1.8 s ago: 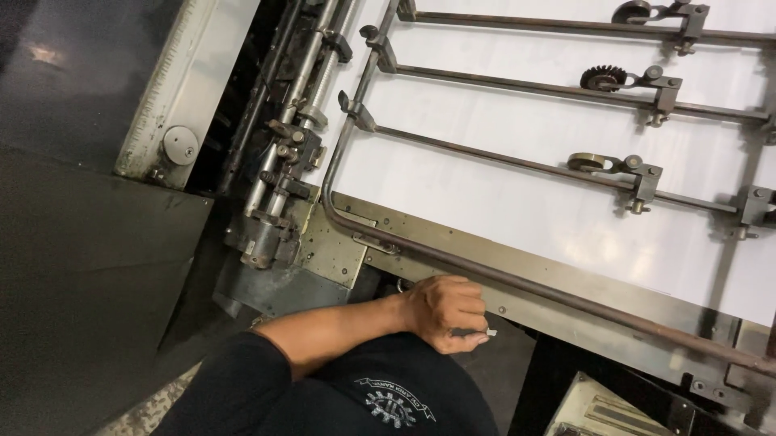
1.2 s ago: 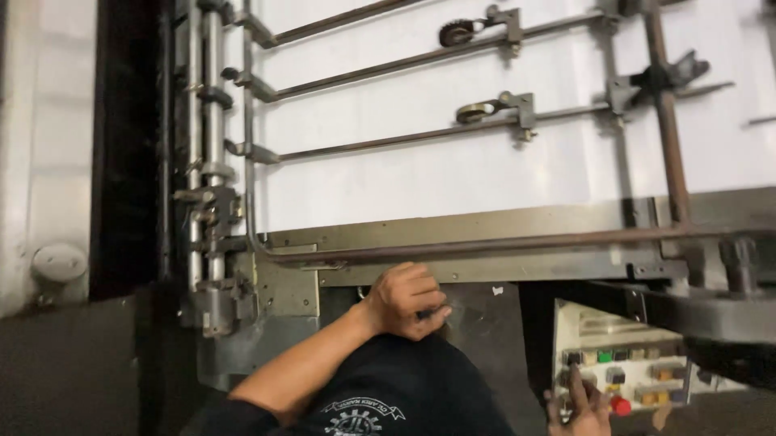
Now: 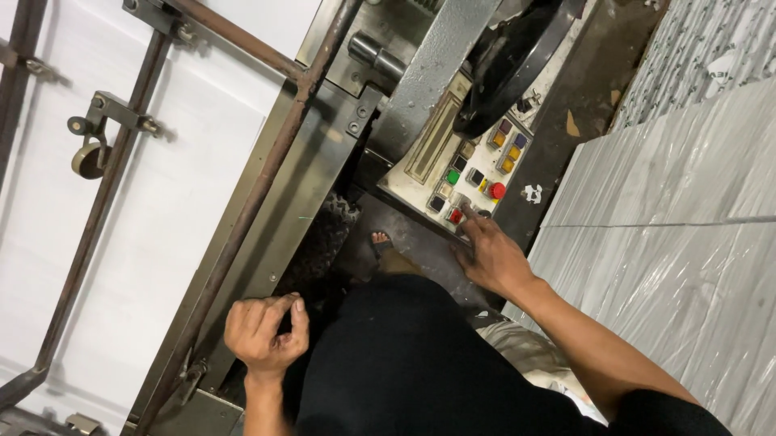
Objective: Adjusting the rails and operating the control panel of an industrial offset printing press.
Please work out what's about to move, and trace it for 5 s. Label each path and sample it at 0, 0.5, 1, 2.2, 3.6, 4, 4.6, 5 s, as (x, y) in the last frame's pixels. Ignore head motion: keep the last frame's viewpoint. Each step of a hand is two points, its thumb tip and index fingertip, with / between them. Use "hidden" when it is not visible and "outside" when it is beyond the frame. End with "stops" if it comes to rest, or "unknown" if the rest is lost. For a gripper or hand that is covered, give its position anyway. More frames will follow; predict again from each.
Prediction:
black knurled adjustment knob: (365, 48) (365, 48) (365, 48) (358, 62) (338, 102) (331, 100) (329, 102) (372, 91)
left hand: (296, 294)/(295, 297) (296, 293)/(295, 299) (295, 295)/(294, 300) (296, 309)/(287, 315) (288, 297)/(280, 302) (292, 296)/(282, 302) (294, 299)/(282, 303) (294, 307)/(279, 324)
right hand: (456, 250)/(465, 228) (457, 246)/(465, 226) (459, 241)/(470, 222) (360, 99)/(354, 78) (303, 95)/(298, 78) (298, 91)/(290, 74) (299, 94)/(290, 78) (341, 102)/(343, 75)

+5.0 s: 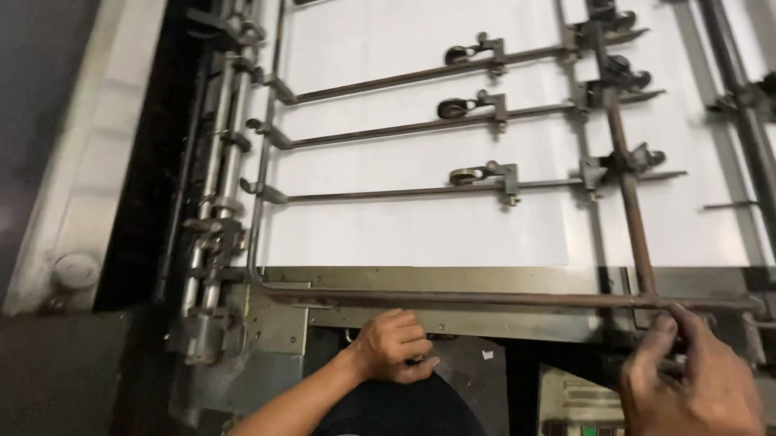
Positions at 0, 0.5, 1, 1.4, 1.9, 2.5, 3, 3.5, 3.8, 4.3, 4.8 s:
black knurled adjustment knob: (677, 342) (689, 338) (691, 344) (697, 347) (699, 346) (695, 345) (713, 322) stops
left hand: (435, 358)/(415, 353) (442, 360)/(420, 356) (441, 357)/(419, 356) (443, 359)/(422, 357) (444, 361)/(423, 358) (444, 360)/(422, 358) (446, 351)/(439, 349) stops
right hand: (662, 328)/(678, 316) (666, 322)/(690, 310) (669, 324)/(685, 311) (673, 325)/(694, 313) (671, 329)/(692, 311) (667, 329)/(690, 312) (578, 360)/(587, 349) outside outside outside outside/(636, 435)

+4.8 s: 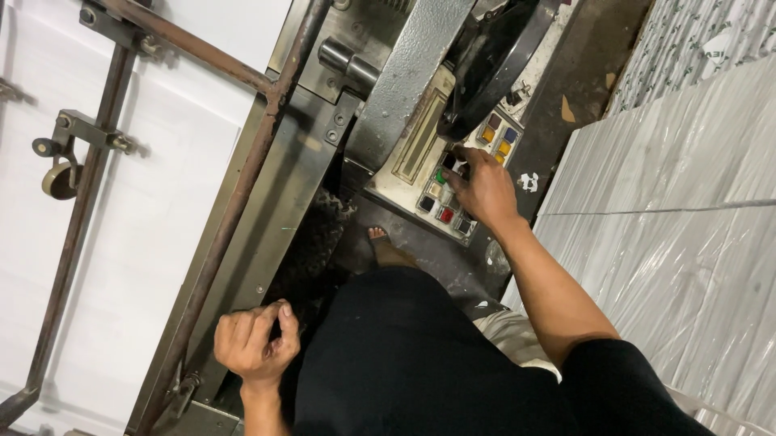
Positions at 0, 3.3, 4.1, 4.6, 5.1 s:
left hand: (282, 299)/(279, 306) (271, 317)/(263, 333) (269, 309)/(265, 315) unknown

